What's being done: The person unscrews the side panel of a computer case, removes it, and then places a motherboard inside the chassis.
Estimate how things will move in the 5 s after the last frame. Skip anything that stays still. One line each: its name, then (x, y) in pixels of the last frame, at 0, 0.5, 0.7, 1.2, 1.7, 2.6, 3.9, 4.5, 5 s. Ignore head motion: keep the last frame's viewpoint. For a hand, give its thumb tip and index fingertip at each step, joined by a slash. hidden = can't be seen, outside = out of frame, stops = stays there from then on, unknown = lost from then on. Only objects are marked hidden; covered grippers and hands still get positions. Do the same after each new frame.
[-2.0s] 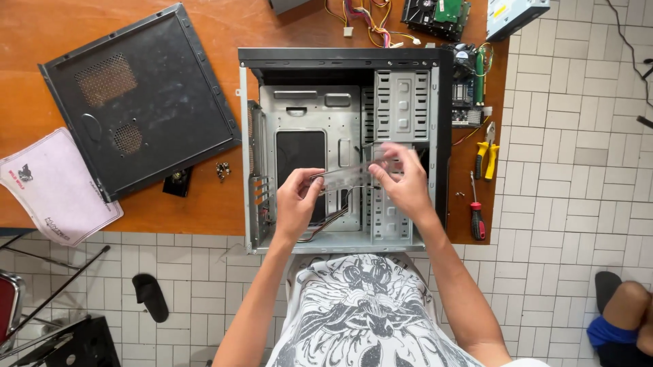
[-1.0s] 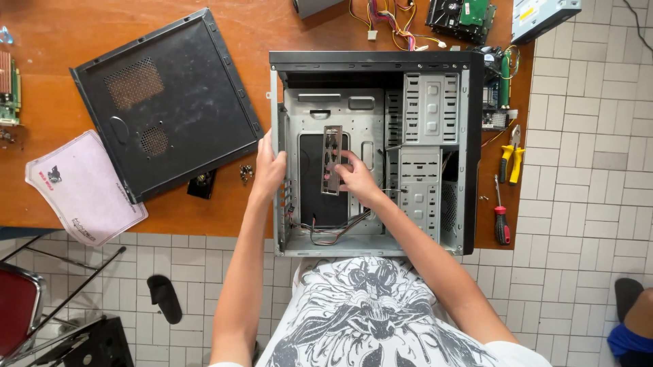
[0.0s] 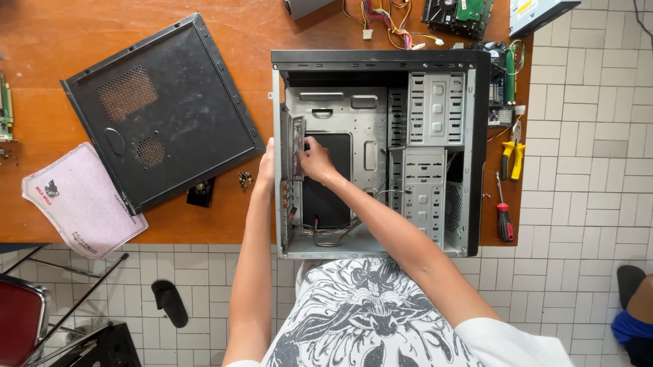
metal I/O shield plate: (298, 148) (295, 146) (291, 145) stops
left hand: (276, 137)/(287, 142) (275, 135)/(291, 144) (277, 134)/(292, 144) (262, 119)/(279, 115) (281, 100)/(283, 105) (281, 99)/(287, 109) (283, 98)/(289, 110) stops
right hand: (298, 152)/(299, 143) (297, 151)/(299, 140) (293, 151)/(293, 141) (290, 156)/(289, 125) (292, 159)/(291, 126) (292, 135)/(293, 115) (293, 137)/(286, 111) stops

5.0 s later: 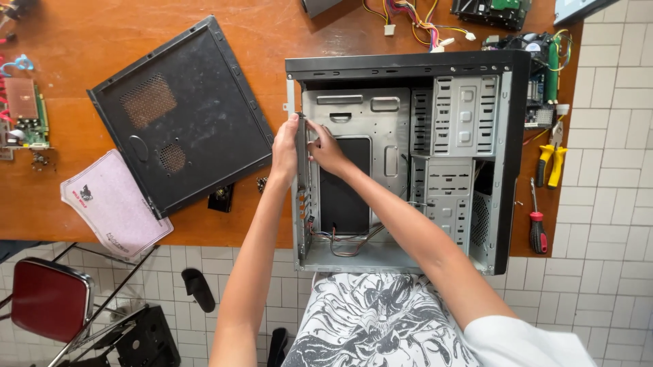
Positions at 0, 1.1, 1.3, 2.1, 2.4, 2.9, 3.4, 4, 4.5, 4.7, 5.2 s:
left hand: (298, 112)/(307, 124) (298, 112)/(304, 131) (296, 110)/(303, 128) (295, 113)/(304, 131) (294, 113)/(303, 130) (294, 111)/(300, 129) (297, 112)/(302, 131) (299, 112)/(301, 127) (302, 167)/(300, 173) (301, 166)/(299, 171) (299, 167)/(305, 175)
right hand: (308, 145)/(304, 119) (319, 184)/(308, 176) (318, 187)/(309, 175) (320, 180)/(316, 172) (313, 179)/(310, 172) (311, 184)/(310, 171) (306, 184)/(308, 173) (305, 182)/(310, 169) (310, 183)/(307, 175) (313, 187)/(308, 176) (314, 194)/(308, 177)

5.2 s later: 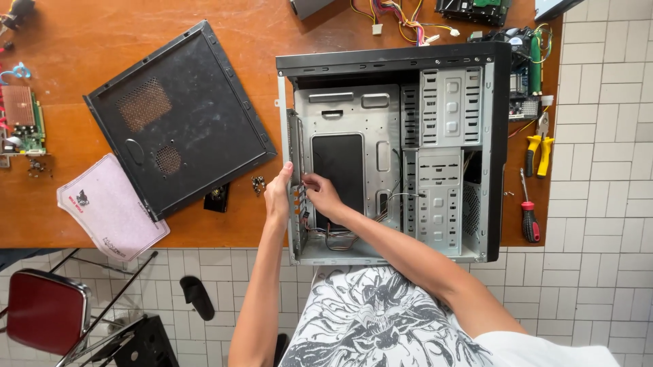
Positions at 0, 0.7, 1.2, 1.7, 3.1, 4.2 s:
metal I/O shield plate: (296, 148) (295, 148) (294, 148) (294, 148) (295, 148) (322, 151)
left hand: (291, 161)/(297, 171) (292, 161)/(292, 168) (290, 162)/(287, 156) (299, 145)/(294, 123) (296, 155)/(294, 167) (296, 158)/(282, 158)
right hand: (308, 192)/(302, 176) (313, 183)/(305, 176) (314, 170)/(308, 158) (303, 136)/(296, 120) (304, 177)/(300, 170) (500, 86)/(516, 80)

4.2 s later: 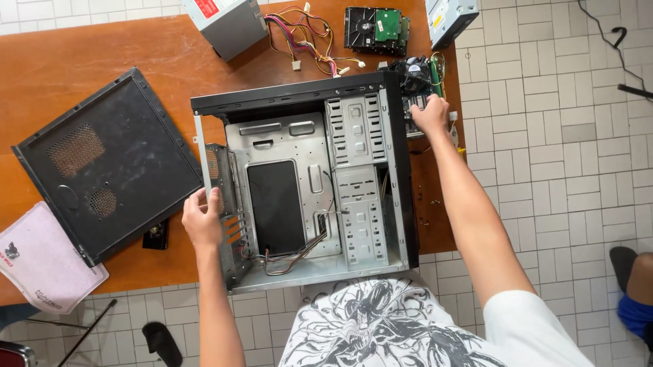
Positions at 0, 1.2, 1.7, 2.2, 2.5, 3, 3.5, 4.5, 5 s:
motherboard with CPU fan: (423, 97) (422, 93) (428, 92) (445, 101) (474, 99) (396, 143) (306, 176) (296, 168) (298, 168)
open computer case: (306, 181) (308, 184) (307, 184) (307, 186) (320, 179) (333, 173) (333, 172) (327, 173) (327, 172)
left hand: (216, 189)/(206, 190) (215, 190)/(213, 193) (215, 190)/(215, 194) (228, 193)/(213, 181) (235, 188)/(231, 178) (248, 183)/(234, 168) (246, 184)/(233, 167) stops
right hand: (412, 107)/(426, 101) (410, 102)/(426, 96) (417, 97)/(433, 91) (441, 105)/(459, 98) (478, 101)/(496, 97) (402, 156)/(424, 140) (306, 180)/(321, 165) (293, 173)/(307, 165) (296, 178)/(308, 171)

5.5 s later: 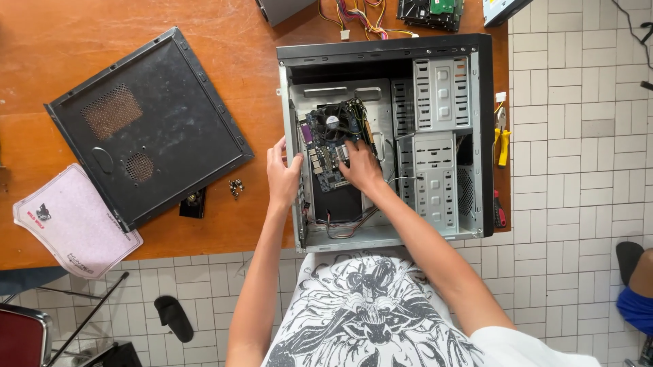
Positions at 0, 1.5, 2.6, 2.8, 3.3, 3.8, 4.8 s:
right hand: (343, 162)/(347, 144) (342, 167)/(337, 157) (344, 170)/(337, 157) (344, 171)/(337, 157) (345, 168)/(338, 155) (345, 167)/(337, 155) (340, 168)/(332, 155)

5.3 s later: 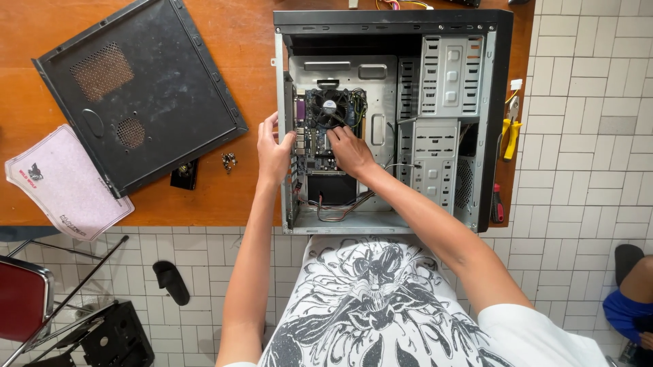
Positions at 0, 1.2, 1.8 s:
right hand: (337, 148)/(329, 134) (360, 96)/(365, 98) (366, 116)/(358, 125)

